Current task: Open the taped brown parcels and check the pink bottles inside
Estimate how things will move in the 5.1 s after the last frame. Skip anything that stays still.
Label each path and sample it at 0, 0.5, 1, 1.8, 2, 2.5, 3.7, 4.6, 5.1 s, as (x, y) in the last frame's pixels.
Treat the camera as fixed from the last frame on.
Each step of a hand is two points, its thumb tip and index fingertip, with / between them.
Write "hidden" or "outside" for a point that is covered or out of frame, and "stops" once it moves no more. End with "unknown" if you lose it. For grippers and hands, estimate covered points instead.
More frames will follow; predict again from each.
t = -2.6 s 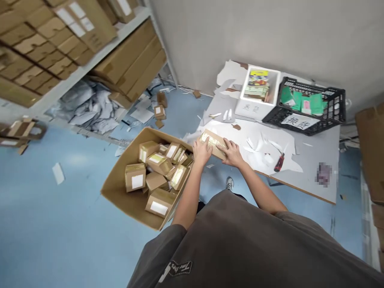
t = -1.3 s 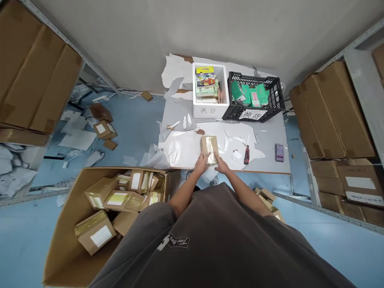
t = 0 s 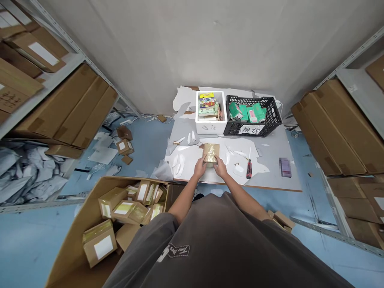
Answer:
small taped brown parcel: (211, 154) (210, 163) (210, 163) (209, 160) (208, 163) (206, 157) (213, 162) stops
red and black utility knife: (249, 168) (249, 168) (249, 168) (249, 168) (249, 168) (249, 168) (249, 160) (235, 167) (224, 173)
left hand: (206, 164)/(206, 154) (208, 165)/(205, 155) (207, 178)/(206, 166) (207, 171)/(204, 161) (203, 165)/(203, 159) (207, 166)/(201, 157) (212, 167)/(205, 152) (212, 168)/(209, 153) (213, 167)/(210, 154)
right hand: (215, 165)/(214, 155) (213, 163)/(213, 154) (215, 178)/(213, 165) (215, 171)/(212, 161) (215, 166)/(213, 157) (213, 163)/(212, 153) (247, 162)/(249, 159) (213, 162)/(214, 156) (220, 175)/(222, 171)

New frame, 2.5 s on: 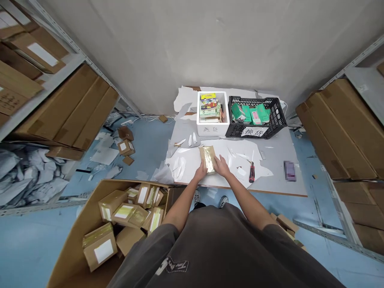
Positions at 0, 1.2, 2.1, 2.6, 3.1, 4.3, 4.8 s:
small taped brown parcel: (208, 159) (215, 165) (216, 166) (217, 164) (219, 165) (214, 169) (214, 169)
red and black utility knife: (252, 172) (252, 163) (237, 171) (227, 177) (235, 183) (234, 176) (236, 178)
left hand: (208, 169)/(203, 159) (213, 171)/(207, 155) (214, 171)/(211, 156) (215, 170)/(212, 156) (215, 171)/(212, 156) (222, 182)/(222, 173) (221, 182)/(222, 168)
right hand: (215, 166)/(214, 156) (250, 165)/(252, 162) (215, 166)/(216, 159) (222, 179)/(224, 175) (231, 183)/(233, 182) (232, 175)/(231, 177) (233, 177)/(233, 180)

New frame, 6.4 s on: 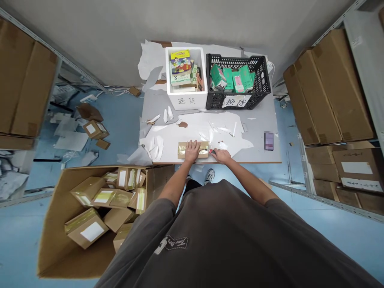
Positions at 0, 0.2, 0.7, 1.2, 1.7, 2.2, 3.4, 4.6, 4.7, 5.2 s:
small taped brown parcel: (193, 150) (194, 150) (190, 150) (191, 148) (181, 147) (178, 146) (178, 146) (179, 147) stops
red and black utility knife: (213, 152) (245, 141) (212, 149) (204, 141) (203, 143) (204, 148) (204, 155) (199, 149) (199, 148) (227, 134)
left hand: (201, 149)/(201, 144) (201, 148)/(200, 143) (195, 147)/(192, 142) (189, 160)/(191, 149) (190, 159)/(191, 150) (191, 154)/(187, 146) (190, 155)/(185, 142) (186, 144)/(184, 139) (186, 145)/(185, 140) (185, 145)/(185, 142)
right hand: (216, 150)/(219, 152) (238, 140)/(239, 145) (202, 150)/(209, 151) (195, 142)/(202, 142) (194, 144)/(201, 145) (199, 143)/(201, 148) (194, 153)/(199, 154) (197, 150)/(198, 149) (197, 150)/(198, 148) (222, 135)/(224, 135)

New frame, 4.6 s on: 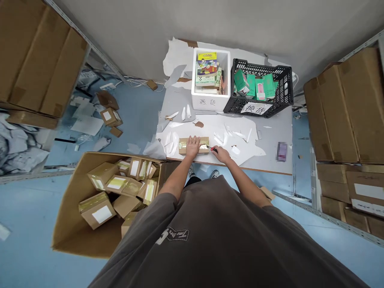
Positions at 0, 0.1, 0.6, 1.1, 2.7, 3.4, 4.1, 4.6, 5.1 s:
small taped brown parcel: (194, 146) (194, 146) (194, 148) (194, 147) (203, 144) stops
red and black utility knife: (214, 150) (213, 149) (243, 139) (214, 152) (212, 152) (205, 138) hidden hidden (222, 163)
left hand: (202, 144)/(200, 138) (202, 144)/(200, 139) (201, 144)/(201, 141) (202, 146)/(199, 140) (199, 150)/(198, 147) (206, 154)/(198, 135) (203, 154)/(197, 135) stops
right hand: (212, 151)/(213, 150) (212, 150)/(212, 149) (238, 140)/(240, 140) (207, 152)/(213, 150) (209, 150)/(205, 145) (200, 136)/(202, 141) (201, 136)/(203, 140) unknown

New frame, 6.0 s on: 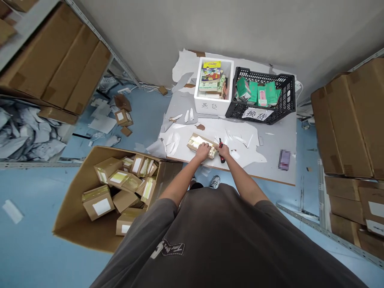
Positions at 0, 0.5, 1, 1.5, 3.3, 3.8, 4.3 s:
red and black utility knife: (221, 160) (223, 157) (225, 168) (229, 167) (218, 147) (218, 161) (219, 153)
left hand: (209, 156)/(212, 150) (206, 158)/(211, 149) (207, 158)/(211, 148) (209, 152)/(211, 139) (203, 151)/(200, 144) (197, 162)/(207, 159) (201, 160)/(205, 154)

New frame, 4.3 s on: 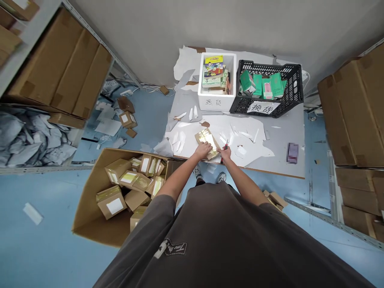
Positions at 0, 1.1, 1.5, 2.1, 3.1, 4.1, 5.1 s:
red and black utility knife: (226, 149) (224, 153) (227, 158) (226, 154) (225, 155) (229, 165) (232, 165)
left hand: (208, 157)/(212, 151) (209, 158)/(211, 146) (208, 157)/(210, 145) (208, 158)/(209, 145) (208, 158)/(210, 144) (208, 158)/(212, 145) (212, 153)/(212, 140)
right hand: (215, 148)/(220, 147) (222, 154)/(224, 156) (224, 157)/(226, 160) (223, 155)/(224, 157) (220, 156)/(221, 155) (220, 157)/(223, 161) (226, 158)/(228, 162)

